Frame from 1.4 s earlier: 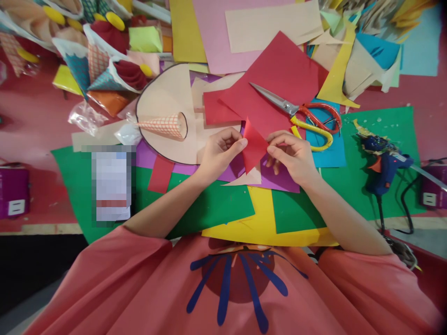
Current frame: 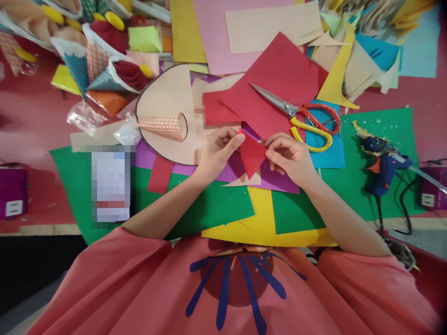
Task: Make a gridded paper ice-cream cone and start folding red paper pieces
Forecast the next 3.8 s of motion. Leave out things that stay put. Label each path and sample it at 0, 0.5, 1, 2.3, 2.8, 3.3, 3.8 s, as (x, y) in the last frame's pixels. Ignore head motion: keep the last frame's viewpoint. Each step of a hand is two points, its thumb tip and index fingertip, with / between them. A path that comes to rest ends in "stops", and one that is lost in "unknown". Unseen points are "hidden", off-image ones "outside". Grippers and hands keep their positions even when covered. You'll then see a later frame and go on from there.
small folded red paper piece: (251, 153) (249, 155) (248, 155) (256, 144) (258, 140) (260, 137) (261, 136)
left hand: (246, 134)/(236, 145) (246, 134)/(235, 147) (242, 133)/(234, 138) (254, 144)/(237, 158) stops
right hand: (263, 151)/(269, 157) (261, 154)/(266, 160) (259, 156)/(266, 162) (268, 148)/(271, 152) (271, 148)/(275, 153) (273, 144)/(278, 151) (274, 143)/(279, 151)

